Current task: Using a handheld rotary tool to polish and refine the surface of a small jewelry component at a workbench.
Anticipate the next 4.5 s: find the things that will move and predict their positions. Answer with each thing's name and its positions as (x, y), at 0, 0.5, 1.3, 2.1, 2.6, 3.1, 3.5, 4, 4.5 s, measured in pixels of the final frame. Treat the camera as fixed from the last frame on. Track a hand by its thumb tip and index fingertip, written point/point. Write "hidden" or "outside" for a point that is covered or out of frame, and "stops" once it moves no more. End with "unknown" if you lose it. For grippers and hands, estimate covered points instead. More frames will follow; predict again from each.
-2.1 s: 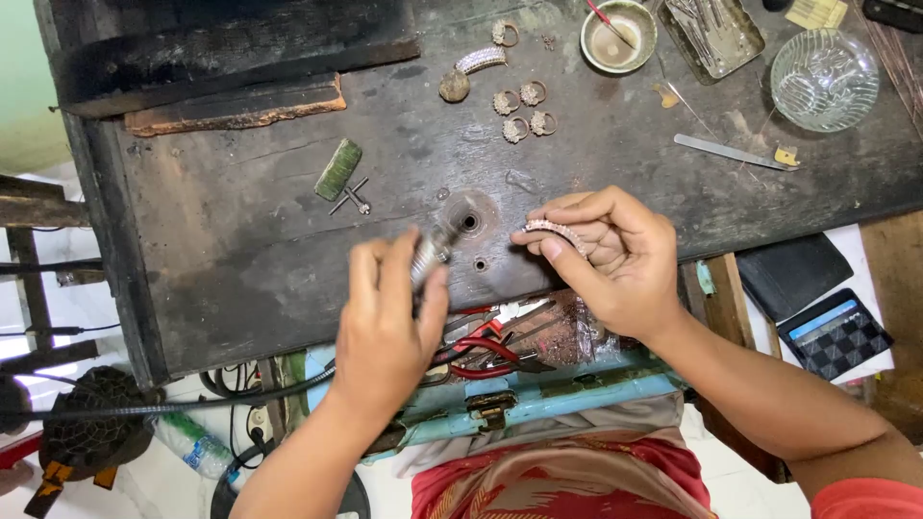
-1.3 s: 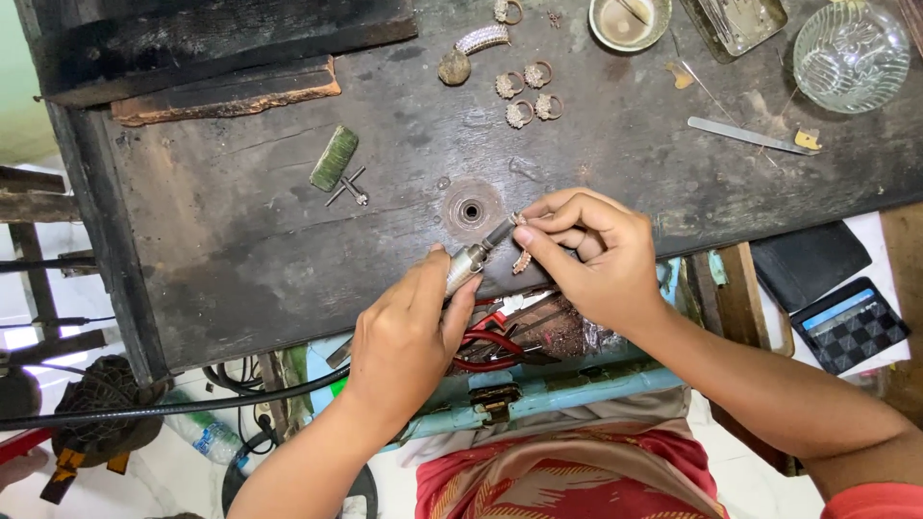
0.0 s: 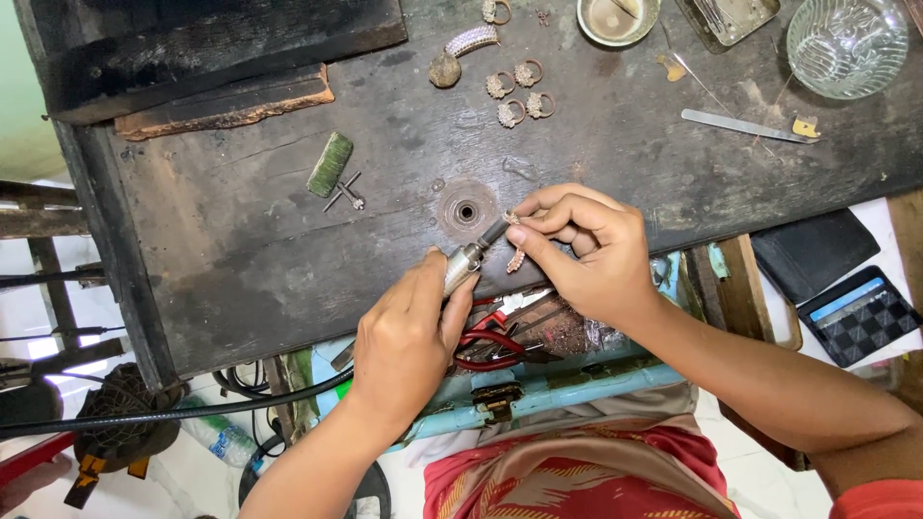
curved stone-set jewelry piece: (519, 245) (518, 245) (520, 246) (518, 247) (521, 239) (540, 225) stops
right hand: (517, 231)/(533, 237) (516, 232)/(531, 237) (516, 232)/(531, 237) (514, 233)/(529, 239) (516, 229)/(524, 210) (518, 225)/(515, 219) stops

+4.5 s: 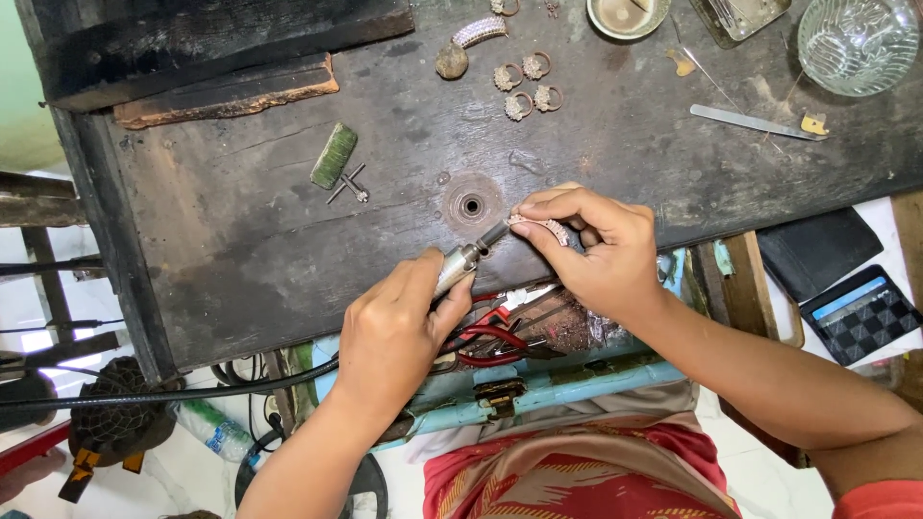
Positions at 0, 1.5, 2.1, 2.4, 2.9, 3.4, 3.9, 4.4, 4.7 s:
silver rotary tool handpiece: (446, 274) (426, 236) (442, 230) stops
curved stone-set jewelry piece: (545, 223) (551, 218) (568, 218) (570, 215) (552, 234) (549, 239) (548, 241) (546, 240) (535, 267)
small pliers with dark red handles: (509, 347) (509, 347) (510, 340) (510, 335) stops
left hand: (467, 281)/(442, 265) (443, 247)/(423, 221) (525, 357)/(518, 353) (552, 379)/(541, 366) (521, 332)/(542, 331) (522, 326)/(535, 325) (522, 327)/(532, 326) (519, 322)/(530, 333) (519, 331)/(509, 354)
right hand: (520, 219)/(524, 218) (528, 213)/(532, 205) (555, 215)/(557, 211) (570, 225)/(577, 196) (560, 238)/(551, 215) (555, 241)/(543, 225) (556, 242)/(547, 226) (553, 243)/(540, 224) (542, 267)/(505, 238)

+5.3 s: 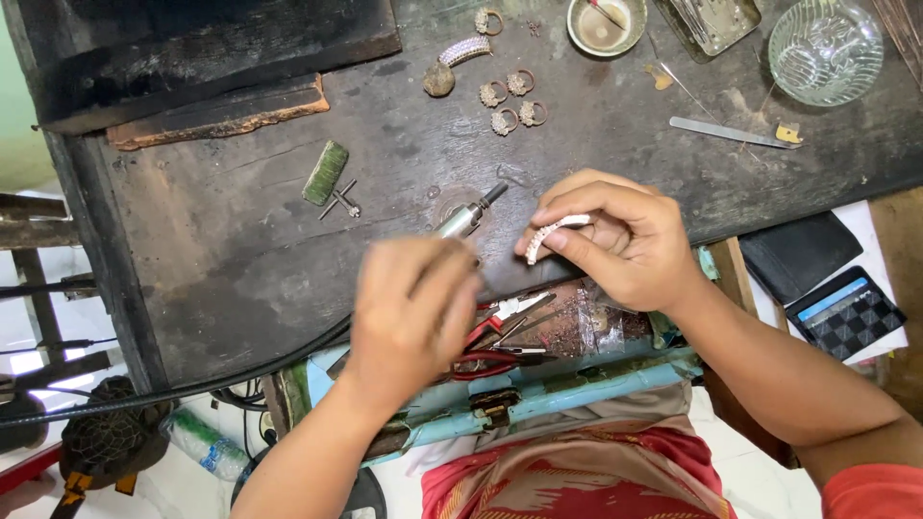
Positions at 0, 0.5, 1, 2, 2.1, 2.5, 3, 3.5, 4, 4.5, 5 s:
silver rotary tool handpiece: (441, 238) (425, 265) (438, 281) stops
left hand: (474, 275)/(477, 253) (440, 275)/(419, 246) (465, 286)/(434, 273) stops
right hand: (547, 234)/(534, 218) (525, 234)/(536, 209) (511, 227)/(517, 223) stops

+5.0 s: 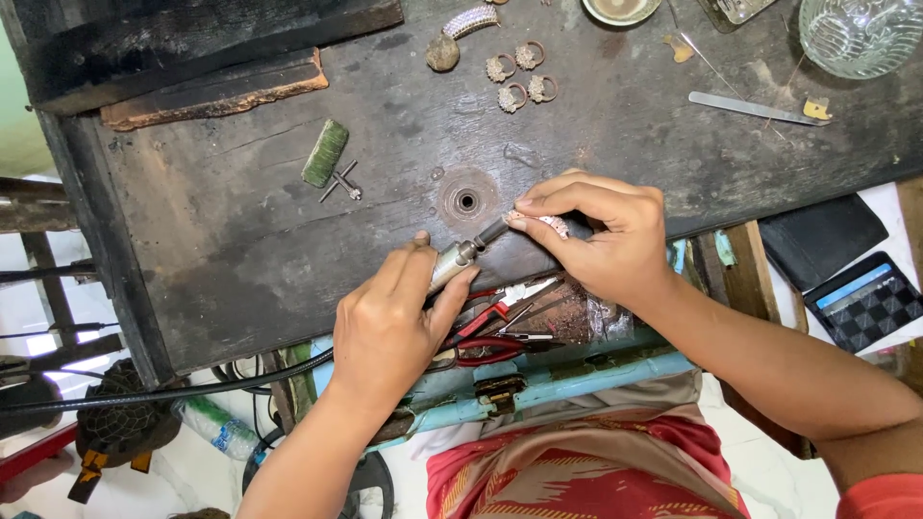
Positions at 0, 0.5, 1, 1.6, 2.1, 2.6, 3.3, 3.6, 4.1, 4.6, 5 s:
curved stone-set jewelry piece: (542, 219) (542, 218) (542, 218) (543, 218) (543, 218) (543, 217) (542, 220) (544, 220) (577, 231) stops
right hand: (512, 213)/(521, 213) (514, 211)/(521, 212) (514, 211)/(518, 212) (515, 211)/(519, 213) (514, 211)/(518, 215) (513, 213)/(520, 217) (512, 215)/(519, 219) (514, 218)/(520, 216) (544, 228)/(559, 223) (545, 228)/(557, 220) (540, 235)/(573, 215)

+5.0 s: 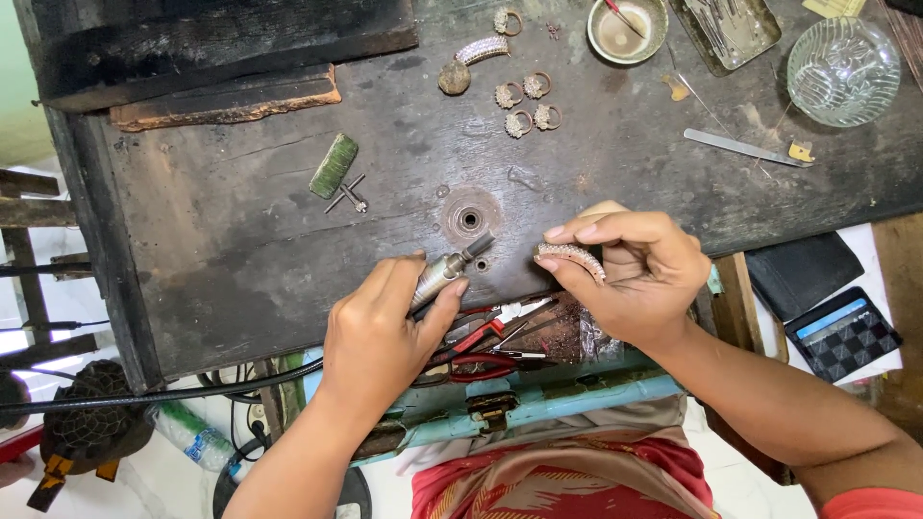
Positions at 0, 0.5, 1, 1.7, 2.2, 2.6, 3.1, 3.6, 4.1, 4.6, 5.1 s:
silver rotary tool handpiece: (428, 284) (428, 284) (428, 283) (429, 285) (429, 284) (427, 281) (445, 297) stops
curved stone-set jewelry piece: (574, 254) (571, 254) (570, 254) (567, 253) (564, 251) (534, 221) (512, 238) (503, 247) stops
left hand: (455, 285)/(428, 284) (453, 286)/(428, 283) (453, 286)/(428, 283) (454, 286)/(428, 283) (454, 284)/(428, 281) (450, 284)/(427, 279) (469, 302)/(444, 291) (471, 305)/(445, 297) stops
right hand: (543, 257)/(575, 239) (539, 260)/(581, 243) (536, 259)/(579, 244) (534, 255)/(565, 256) (532, 253)/(561, 249) (525, 251)/(530, 215) (518, 266)/(513, 233) (511, 277)/(503, 245) stops

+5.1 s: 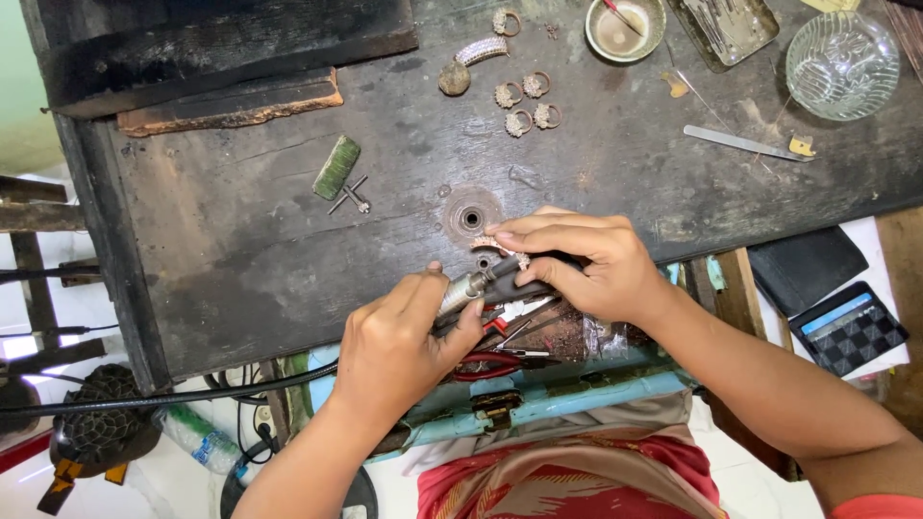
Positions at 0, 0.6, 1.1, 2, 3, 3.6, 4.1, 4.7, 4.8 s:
silver rotary tool handpiece: (451, 297) (451, 297) (453, 298) (451, 297) (451, 298) (437, 291) stops
curved stone-set jewelry piece: (503, 245) (503, 244) (503, 243) (503, 245) (504, 243) (509, 240) (520, 239) (524, 226) (531, 236)
left hand: (476, 300)/(446, 298) (474, 300)/(445, 297) (477, 301)/(447, 299) (474, 299)/(444, 299) (473, 298)/(444, 298) (460, 292)/(436, 292) stops
right hand: (511, 272)/(501, 245) (510, 271)/(500, 244) (511, 271)/(500, 245) (511, 270)/(501, 244) (511, 269)/(503, 243) (512, 271)/(508, 236) (518, 276)/(514, 223) (512, 261)/(512, 226) (511, 266)/(516, 238)

